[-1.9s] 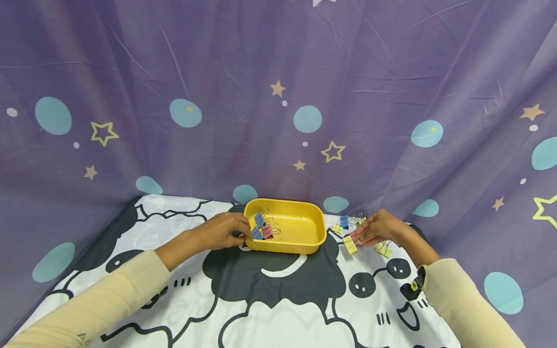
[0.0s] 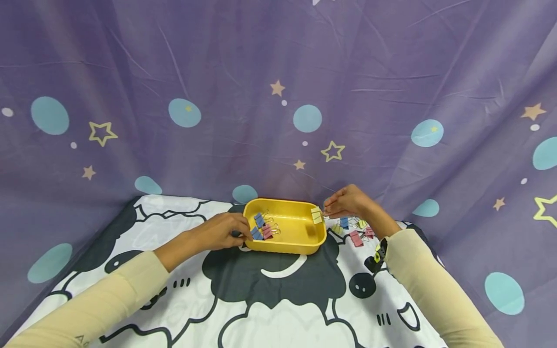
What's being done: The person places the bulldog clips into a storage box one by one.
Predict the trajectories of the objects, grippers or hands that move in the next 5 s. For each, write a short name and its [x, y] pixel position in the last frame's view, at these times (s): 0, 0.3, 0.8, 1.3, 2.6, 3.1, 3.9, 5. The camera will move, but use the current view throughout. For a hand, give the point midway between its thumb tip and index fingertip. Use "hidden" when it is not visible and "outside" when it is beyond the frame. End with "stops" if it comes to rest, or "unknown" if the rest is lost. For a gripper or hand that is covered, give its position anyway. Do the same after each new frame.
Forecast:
yellow bulldog clip: [317, 216] [309, 217] [298, 223] [291, 228] [278, 233] stops
right hand: [319, 208] [310, 208] [299, 214] [291, 219] [295, 221] [308, 221] [332, 222] [358, 227]

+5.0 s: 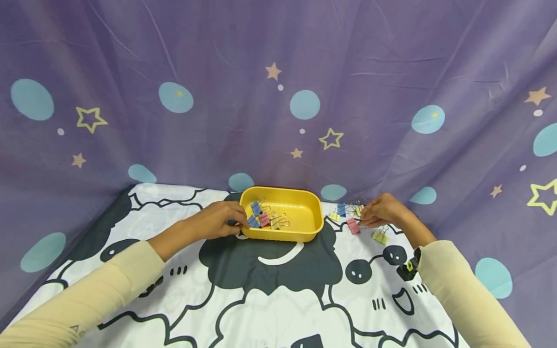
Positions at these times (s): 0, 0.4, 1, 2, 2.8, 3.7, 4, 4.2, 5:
pink bulldog clip: [353, 226] [353, 226] [353, 226] [356, 221] [343, 208] [327, 199] [322, 200] [318, 200] [304, 212]
right hand: [356, 216] [360, 216] [357, 217] [357, 212] [347, 196] [330, 189] [325, 190] [320, 192] [303, 200]

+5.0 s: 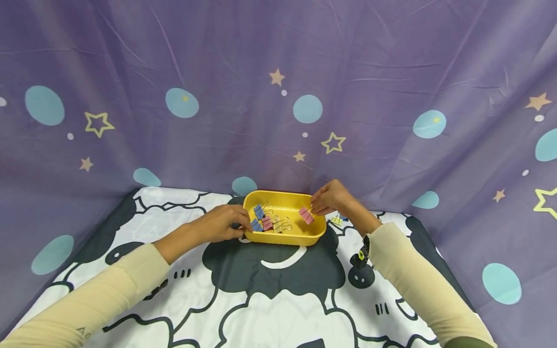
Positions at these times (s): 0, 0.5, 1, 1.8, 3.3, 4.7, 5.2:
pink bulldog clip: [306, 216] [300, 220] [290, 223] [287, 226] stops
right hand: [305, 203] [299, 208] [291, 212] [314, 205] [363, 220] [381, 232] [376, 233]

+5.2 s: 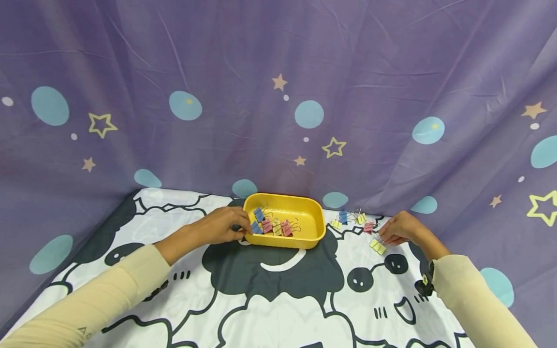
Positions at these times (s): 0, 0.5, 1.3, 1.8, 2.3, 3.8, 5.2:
yellow bulldog clip: [378, 246] [367, 237] [337, 212] [321, 203] [309, 203] hidden [267, 213]
right hand: [375, 237] [364, 228] [337, 204] [322, 195] [309, 195] unknown

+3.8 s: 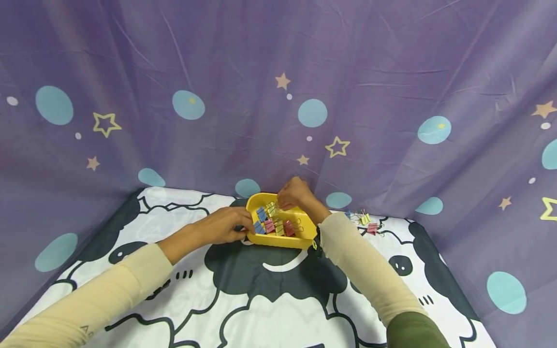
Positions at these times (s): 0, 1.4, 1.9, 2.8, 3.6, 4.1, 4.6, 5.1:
small yellow bulldog clip: [339, 225] [339, 225] [339, 225] [334, 228] [337, 218] [337, 201] [323, 195] [308, 200]

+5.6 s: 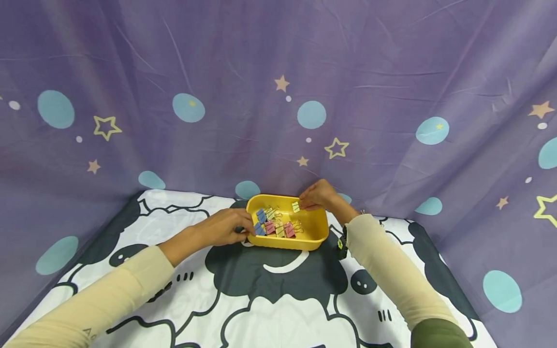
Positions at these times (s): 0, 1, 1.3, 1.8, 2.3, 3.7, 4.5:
small yellow bulldog clip: [296, 207] [279, 214] stops
right hand: [294, 201] [281, 204] [288, 202] [308, 200] [326, 201] [346, 211] [344, 200]

